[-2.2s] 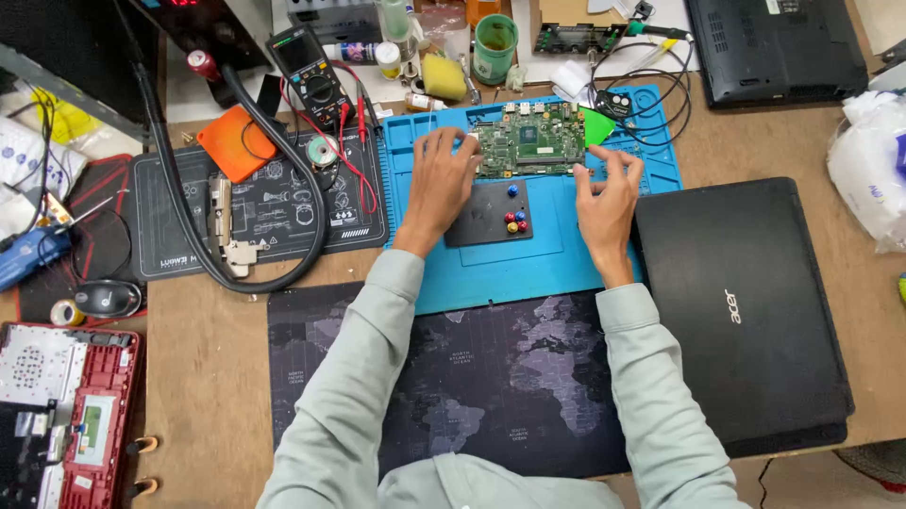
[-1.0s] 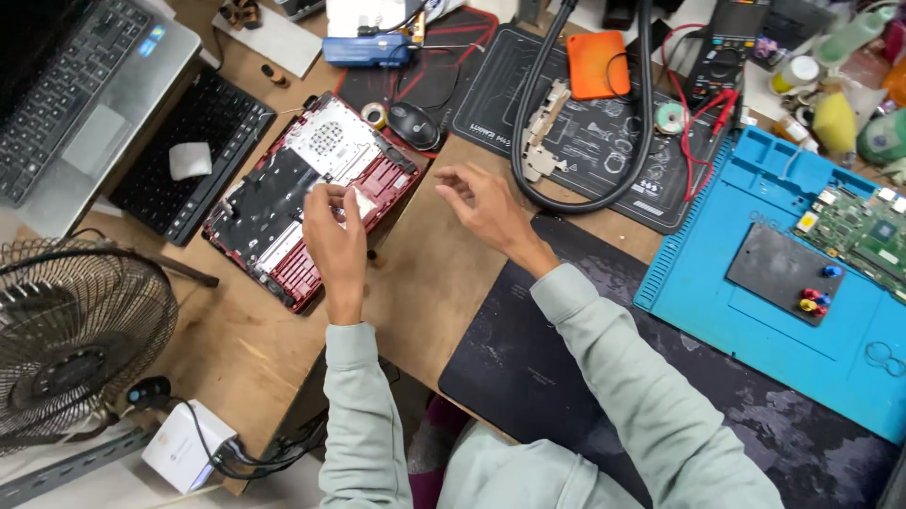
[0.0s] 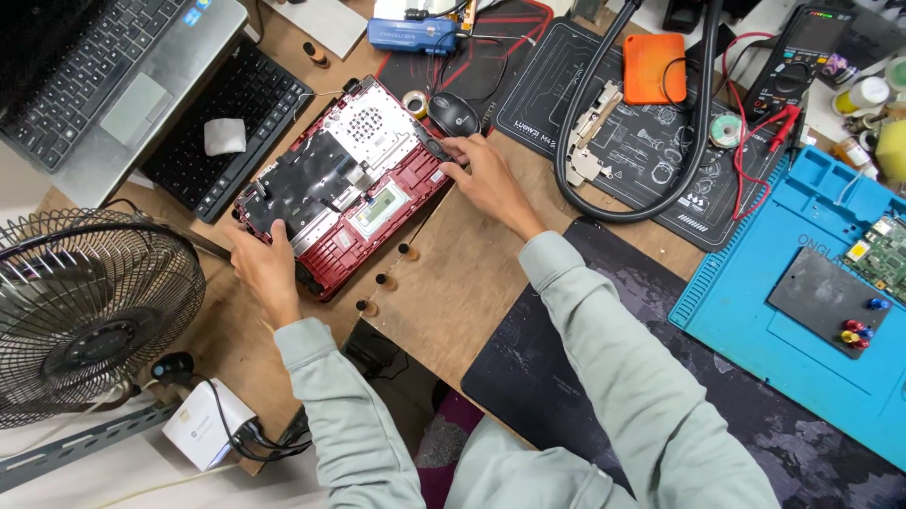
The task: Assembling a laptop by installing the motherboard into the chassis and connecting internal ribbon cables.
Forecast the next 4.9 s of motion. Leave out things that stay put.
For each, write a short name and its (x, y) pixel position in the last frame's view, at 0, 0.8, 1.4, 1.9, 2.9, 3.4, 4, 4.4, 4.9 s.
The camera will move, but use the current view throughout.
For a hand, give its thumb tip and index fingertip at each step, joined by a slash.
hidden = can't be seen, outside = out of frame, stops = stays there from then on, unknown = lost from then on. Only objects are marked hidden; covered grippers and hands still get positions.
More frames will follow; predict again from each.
red laptop top case: (345, 188) (344, 190) (467, 172) (714, 339) (730, 385) stops
black board holder with colored knobs: (828, 303) (828, 303) (828, 303) (828, 303) (828, 303) (832, 307) (830, 293) (815, 236) (718, 192)
black hot-air hose: (617, 216) (617, 216) (617, 216) (617, 216) (617, 216) (617, 216) (617, 216) (611, 217) (599, 194)
left hand: (277, 223)/(245, 227) (290, 221)/(250, 234) (383, 172)/(353, 184) (670, 266)/(623, 268) (797, 274)/(755, 278) (843, 304)/(842, 273) (812, 263)/(830, 250) (665, 218)/(655, 195) (642, 197)/(634, 183)
right hand: (440, 167)/(442, 143) (433, 151)/(434, 147) (595, 211)/(608, 191) (814, 419)/(822, 453) outside outside outside/(896, 304) (898, 267)/(897, 246) (758, 214)/(771, 190)

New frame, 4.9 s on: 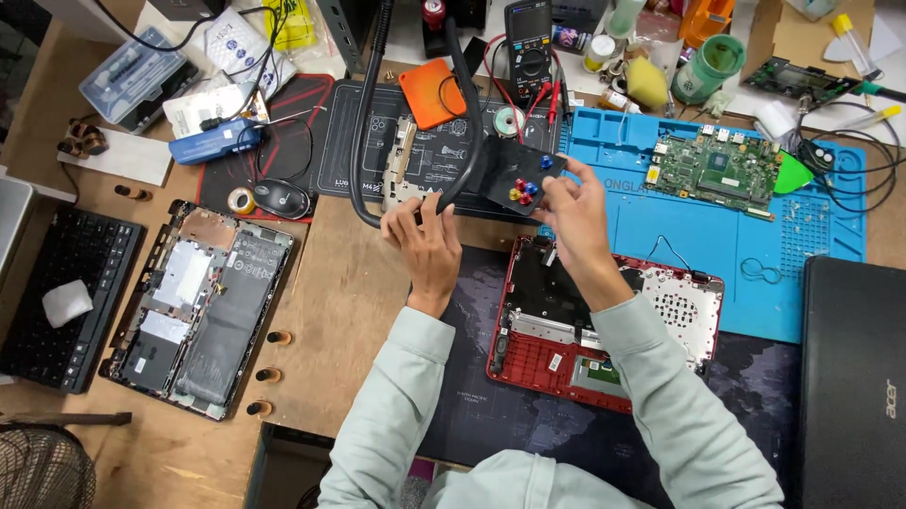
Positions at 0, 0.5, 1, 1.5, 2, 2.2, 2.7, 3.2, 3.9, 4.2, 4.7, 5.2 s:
red laptop top case: (606, 325) (606, 325) (606, 325) (606, 325) (604, 330) (604, 332) (617, 257) stops
black board holder with colored knobs: (517, 175) (425, 133) (432, 111) stops
black hot-air hose: (401, 222) (388, 216) (387, 215) (418, 231) (409, 230) stops
left hand: (448, 207)/(438, 198) (436, 208)/(422, 197) (430, 204)/(422, 194) (462, 221)/(457, 214) (535, 280)/(516, 257) (532, 280)/(517, 255) (537, 209)/(534, 178) (525, 206)/(537, 187) (503, 232)/(529, 232) (506, 234)/(531, 238) (536, 243)/(541, 239) (534, 246)/(537, 232)
right hand: (548, 182)/(553, 158) (459, 163)/(468, 150) (468, 165)/(465, 141) (590, 193)/(581, 169) (708, 317)/(728, 304) (704, 317)/(721, 310) (731, 245)/(743, 236) (738, 255)/(747, 238) (538, 248)/(536, 240) (543, 244)/(542, 245) (544, 244)/(545, 239) (548, 243)/(544, 237)

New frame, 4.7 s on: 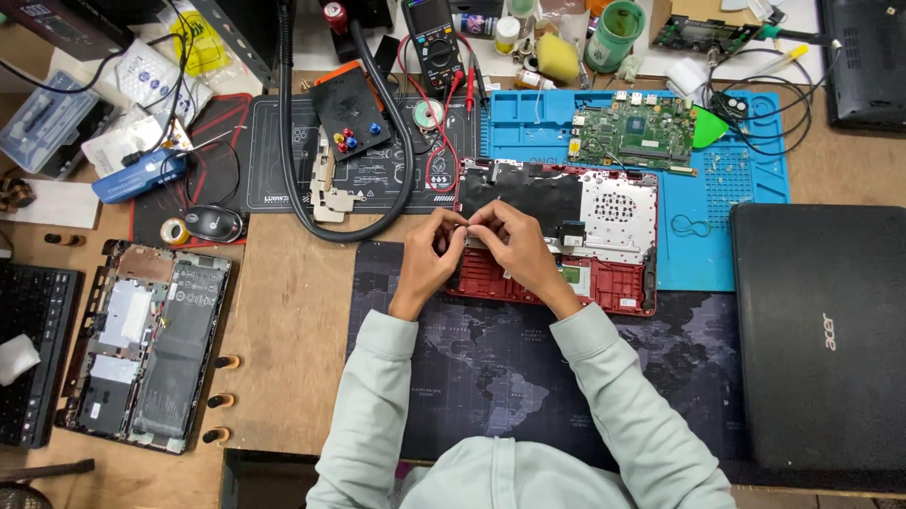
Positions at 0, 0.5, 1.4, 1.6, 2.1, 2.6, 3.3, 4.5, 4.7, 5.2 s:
metal tweezers: hidden hidden hidden hidden hidden hidden hidden (588, 188) (573, 228) (560, 253)
left hand: (464, 230)/(468, 224) (464, 233)/(466, 218) (452, 205)/(451, 209) (454, 180)/(455, 188) (450, 113)/(451, 124) (454, 112)/(457, 123) (454, 112)/(456, 124) (453, 146)/(459, 157) (453, 180)/(461, 186) (467, 214)/(470, 201)
right hand: (470, 229)/(470, 224) (474, 228)/(469, 222) (475, 224)/(470, 217) (481, 191)/(477, 185) (505, 69)/(512, 82) outside outside (576, 177)/(562, 188) (574, 225)/(553, 206) (549, 255)/(533, 232)

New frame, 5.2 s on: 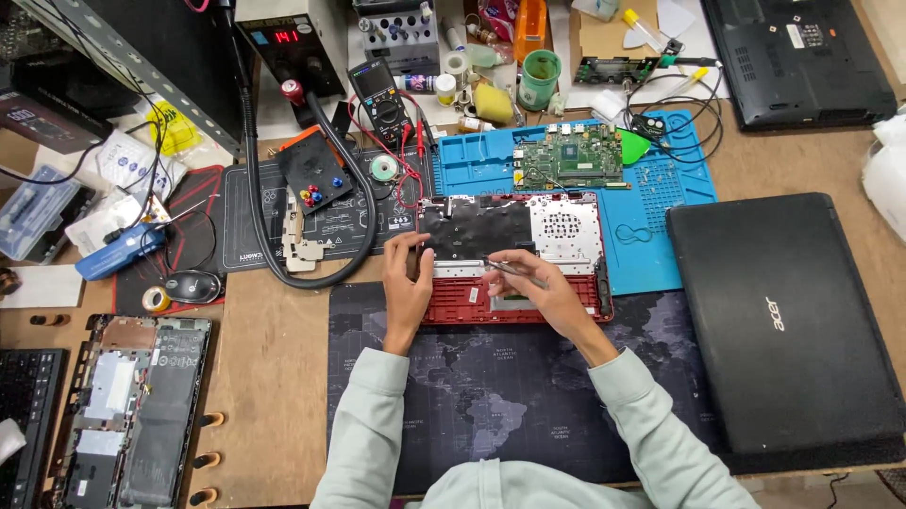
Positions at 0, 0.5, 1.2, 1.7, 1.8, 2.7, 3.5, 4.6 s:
metal tweezers: (515, 271) (524, 271) (506, 271) (506, 274) (506, 274) (513, 265) (511, 268) (535, 258)
left hand: (427, 248)/(429, 236) (443, 266)/(442, 249) (456, 282)/(456, 278) (460, 284)/(460, 279) (460, 284)/(461, 279) (466, 284)/(464, 279) (429, 278)/(431, 261) (468, 273)/(477, 255)
right hand: (505, 275)/(489, 256) (508, 273)/(497, 265) (494, 275)/(493, 269) (492, 277)/(492, 271) (493, 278)/(492, 274) (501, 270)/(500, 265) (496, 272)/(495, 267) (516, 261)/(517, 256)

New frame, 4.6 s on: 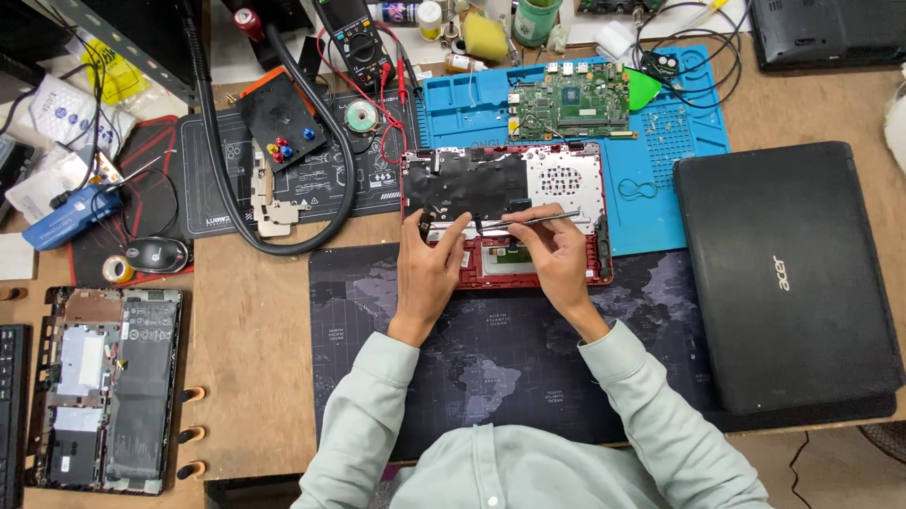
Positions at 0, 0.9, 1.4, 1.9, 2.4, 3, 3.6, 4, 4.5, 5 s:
metal tweezers: (531, 221) (522, 233) (582, 222) (579, 228) (579, 225) (583, 224) (582, 224) (581, 223) (576, 224) (571, 224)
left hand: (457, 237)/(467, 217) (446, 238)/(450, 213) (440, 240)/(448, 217) (519, 261)/(513, 251) (522, 258)/(517, 257) (523, 257)/(514, 256) (513, 257)/(509, 255) (507, 261)/(511, 251) (496, 252)/(505, 233) (500, 249)/(507, 230)
right hand: (510, 223)/(512, 219) (504, 238)/(505, 231) (563, 228)/(567, 221) (560, 231)/(567, 223) (562, 227)/(569, 221) (565, 226)/(574, 219) (563, 226)/(572, 219) (563, 226)/(571, 218) (558, 227)/(567, 220) (552, 228)/(560, 222)

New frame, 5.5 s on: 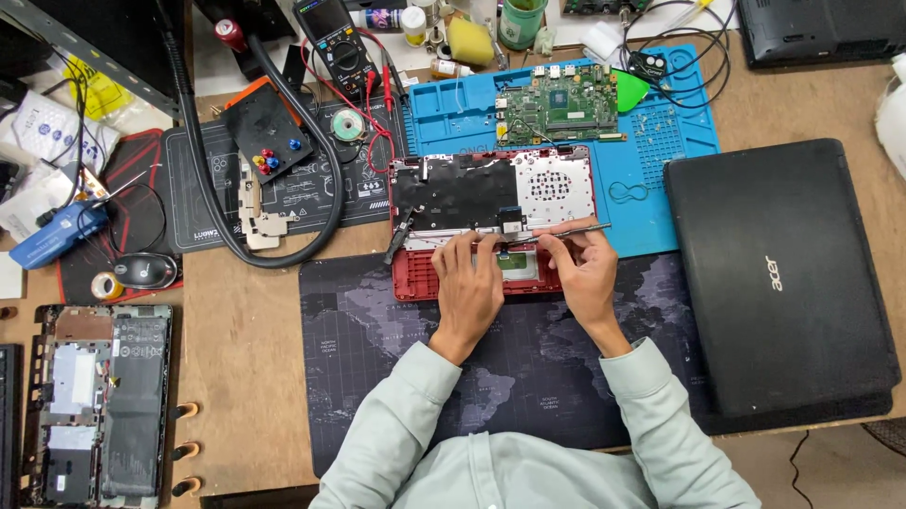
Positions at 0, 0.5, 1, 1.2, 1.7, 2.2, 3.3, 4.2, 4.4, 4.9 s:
red laptop top case: (494, 222) (494, 222) (494, 222) (494, 222) (494, 222) (494, 222) (498, 229) (457, 220) stops
metal tweezers: (561, 233) (562, 233) (569, 233) (586, 231) (746, 144) (765, 123) (619, 205) (569, 170) (568, 178) (558, 191)
small white ribbon cable: (490, 236) (492, 236) (491, 240) (502, 238) (656, 145) (687, 120) stops
left hand: (489, 257)/(496, 239) (487, 257)/(495, 238) (484, 260)/(492, 237) (490, 266)/(503, 241) (611, 231)/(621, 208) (640, 207)/(634, 192) (428, 197)/(400, 175) (366, 204)/(354, 188) (369, 202)/(357, 185) (441, 226)/(448, 213)
right hand: (541, 236)/(549, 235) (540, 234)/(549, 233) (548, 233)/(556, 233) (567, 230)/(573, 229) (731, 136)/(741, 135) (757, 112)/(768, 117) (610, 192)/(606, 223) (568, 162)/(561, 194) (564, 159)/(555, 191) (561, 186)/(549, 182)

